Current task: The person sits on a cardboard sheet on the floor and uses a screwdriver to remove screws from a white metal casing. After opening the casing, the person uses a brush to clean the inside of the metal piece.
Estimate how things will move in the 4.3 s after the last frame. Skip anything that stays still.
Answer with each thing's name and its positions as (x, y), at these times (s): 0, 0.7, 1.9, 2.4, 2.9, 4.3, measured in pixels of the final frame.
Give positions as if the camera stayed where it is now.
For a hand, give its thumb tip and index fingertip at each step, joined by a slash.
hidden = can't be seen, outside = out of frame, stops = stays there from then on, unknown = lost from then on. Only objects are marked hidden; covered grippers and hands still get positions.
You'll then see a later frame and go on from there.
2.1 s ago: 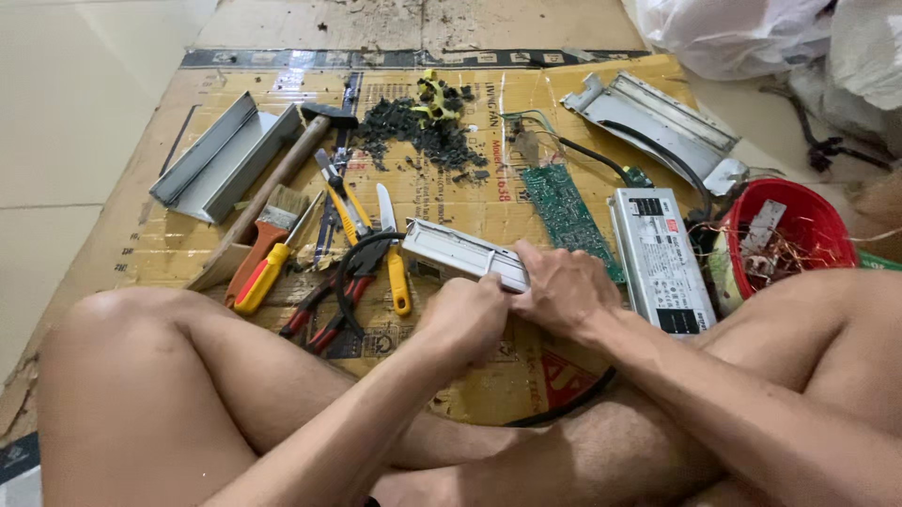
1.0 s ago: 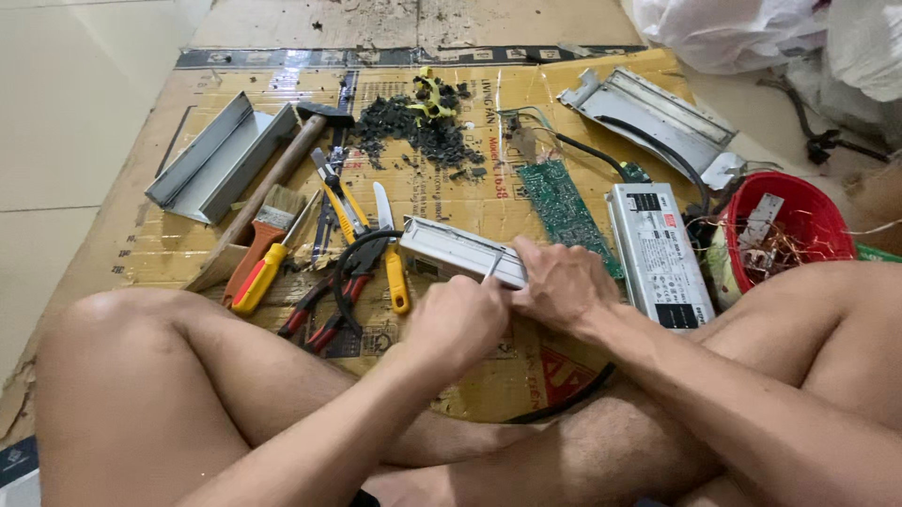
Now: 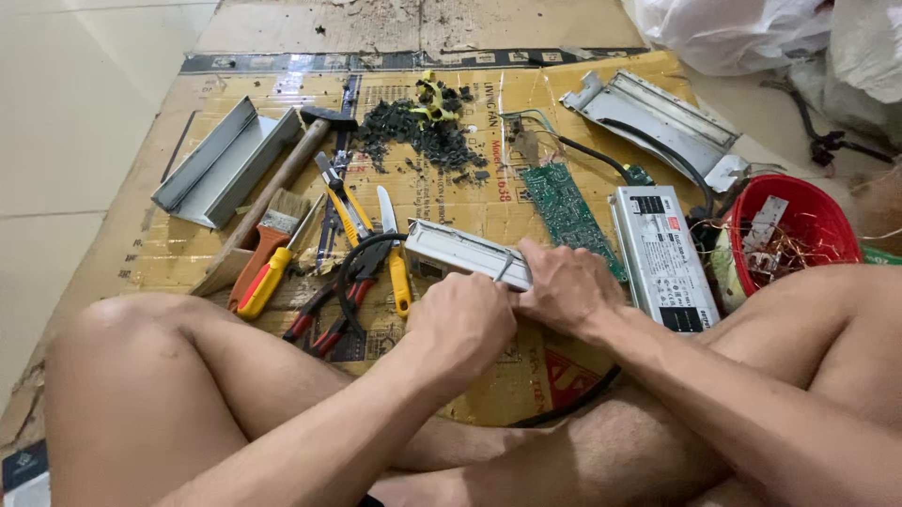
white metal power supply casing with black cables: (472, 258) (474, 256) (488, 269) stops
screwdriver with flat steel shaft: (498, 279) (512, 272) (521, 278) stops
left hand: (497, 283)/(480, 321) (530, 287)/(522, 298) (519, 284)/(488, 310) (530, 289)/(500, 326) (512, 279)/(480, 309) (544, 288)/(548, 338)
right hand: (508, 295)/(529, 278) (525, 280)/(535, 277) (544, 323)/(564, 293) (545, 324)/(569, 294) (543, 324)/(561, 294) (537, 315)/(550, 279)

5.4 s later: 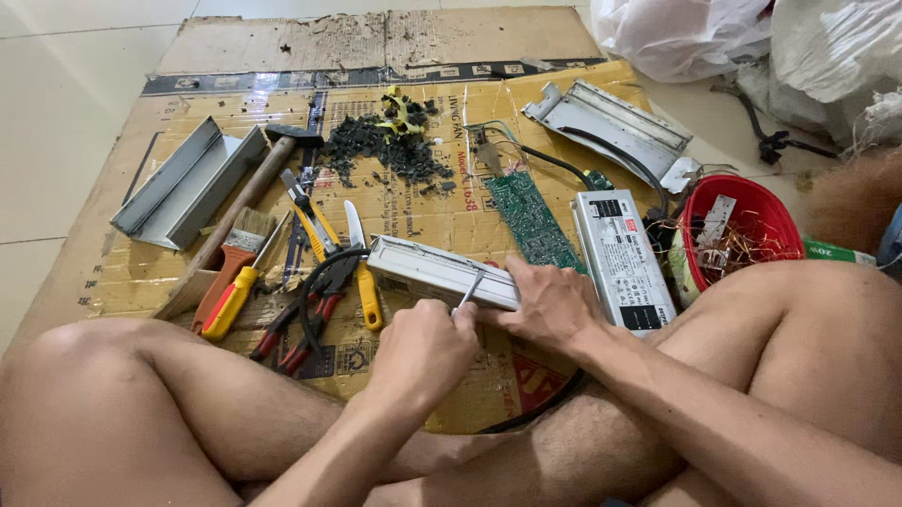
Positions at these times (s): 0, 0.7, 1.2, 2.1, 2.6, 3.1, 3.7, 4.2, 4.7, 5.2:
screwdriver with flat steel shaft: (465, 299) (475, 288) (475, 288) (482, 278) (449, 296) (458, 303) (420, 270) (435, 267) (440, 266) (454, 287)
left hand: (464, 306)/(449, 337) (466, 299)/(473, 342) (464, 288)/(467, 339) (483, 285)/(497, 316) (453, 305)/(438, 327) (457, 313)/(455, 333) (410, 279)/(414, 287) (425, 274)/(431, 288) (415, 275)/(416, 294) (442, 286)/(444, 295)
right hand: (490, 311)/(510, 287) (490, 310)/(508, 286) (494, 314)/(512, 288) (499, 302)/(515, 283) (473, 279)/(497, 286) (493, 313)/(514, 295) stops

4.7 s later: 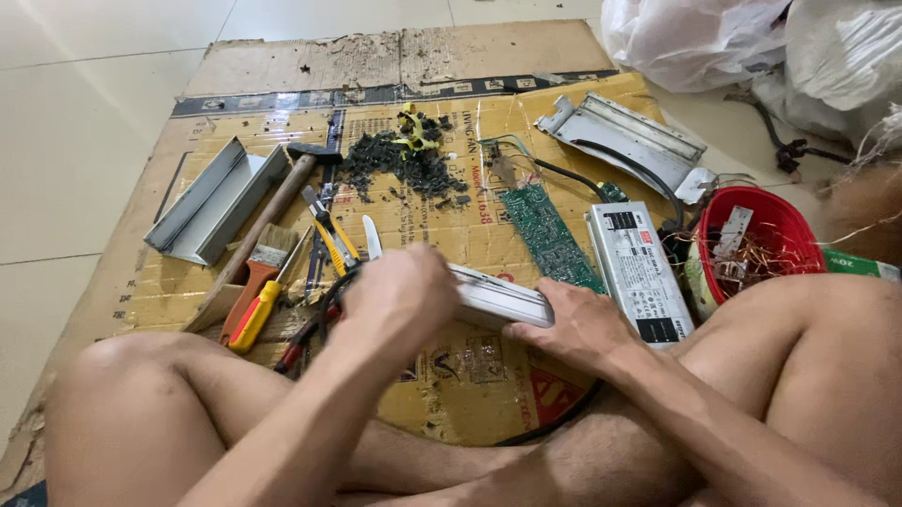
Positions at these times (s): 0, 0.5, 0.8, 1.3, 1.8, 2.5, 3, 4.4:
screwdriver with flat steel shaft: (459, 283) (473, 304) (387, 276) (427, 266) (390, 259) (455, 313) (491, 312) (506, 307)
left hand: (435, 292)/(436, 310) (462, 303)/(463, 311) (387, 277)/(386, 298) (413, 268)/(413, 285) (355, 255)/(353, 270) (448, 320)/(429, 351) (487, 321)/(463, 344) (509, 312)/(514, 366)
right hand: (511, 331)/(533, 304) (512, 333)/(535, 306) (507, 335)/(534, 307) (510, 334)/(532, 307) (510, 333)/(532, 306) (533, 348)/(564, 322) (526, 344)/(538, 311) (537, 330)/(546, 295)

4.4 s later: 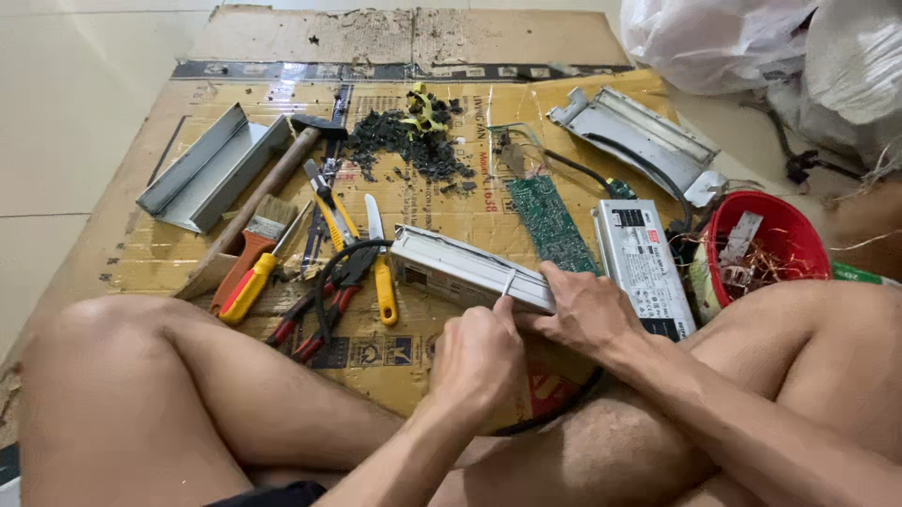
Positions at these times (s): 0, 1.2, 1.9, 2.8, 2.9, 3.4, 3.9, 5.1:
white metal power supply casing with black cables: (474, 272) (468, 263) (471, 266) (482, 267) (487, 270) (466, 255) (460, 256) (450, 249)
screwdriver with flat steel shaft: (505, 293) (495, 281) (503, 283) (538, 311) (546, 315) (516, 296) (533, 307) hidden
left hand: (508, 297)/(508, 354) (493, 290)/(491, 333) (517, 299)/(505, 340) (521, 309)/(504, 327) (532, 313)/(506, 330) (509, 312)/(482, 328) (525, 305)/(493, 325) (542, 281)/(528, 289)
right hand: (533, 320)/(544, 285) (524, 317)/(537, 290) (522, 319)/(541, 293) (545, 338)/(569, 317) (547, 333)/(570, 312) (512, 319)/(540, 314) (521, 322)/(520, 311) (514, 330)/(524, 326)

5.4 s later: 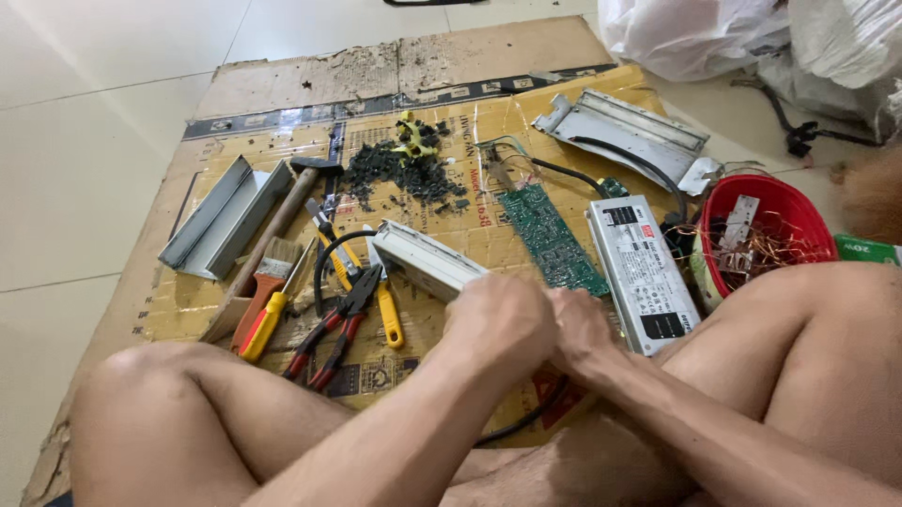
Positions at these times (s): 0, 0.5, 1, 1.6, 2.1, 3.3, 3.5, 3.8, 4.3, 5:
left hand: (529, 318)/(515, 332) (530, 341)/(519, 374) (510, 329)/(500, 332) (523, 323)/(504, 345) (503, 335)/(498, 356) (509, 318)/(528, 359) (515, 317)/(527, 355) (513, 319)/(494, 335) (511, 318)/(495, 328) (507, 330)/(516, 382)
right hand: (528, 331)/(526, 331) (527, 331)/(525, 326) (516, 335)/(521, 333) (518, 329)/(528, 324) (523, 338)/(528, 330) (526, 312)/(529, 305) (535, 322)/(532, 307) (508, 334)/(528, 319) (497, 337)/(524, 325) (541, 313)/(528, 281)

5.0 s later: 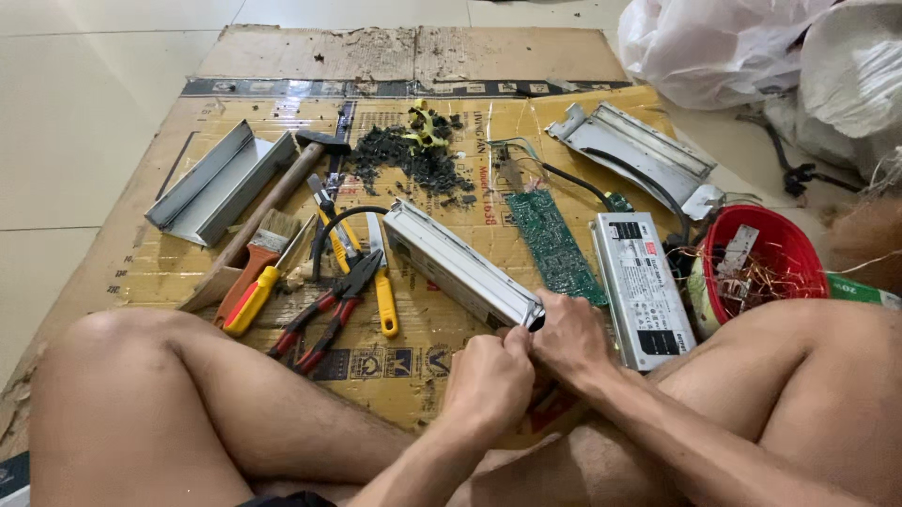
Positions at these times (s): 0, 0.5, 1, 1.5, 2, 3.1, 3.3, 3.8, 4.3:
screwdriver with flat steel shaft: (526, 323) (518, 323) (531, 318) (499, 307) (505, 307) (520, 313) (524, 312) (525, 311) (516, 311)
left hand: (521, 329)/(527, 383) (514, 324)/(487, 361) (538, 329)/(554, 363) (489, 309)/(489, 362) (496, 304)/(471, 327) (501, 322)/(497, 366) (514, 320)/(522, 365) (518, 313)/(528, 366) (506, 321)/(479, 329)
right hand: (546, 317)/(535, 283) (513, 324)/(532, 320) (535, 313)/(534, 293) (498, 339)/(524, 320) (504, 342)/(520, 325) (538, 313)/(534, 287) (546, 315)/(539, 303) (547, 311)/(534, 284) (508, 342)/(526, 326)

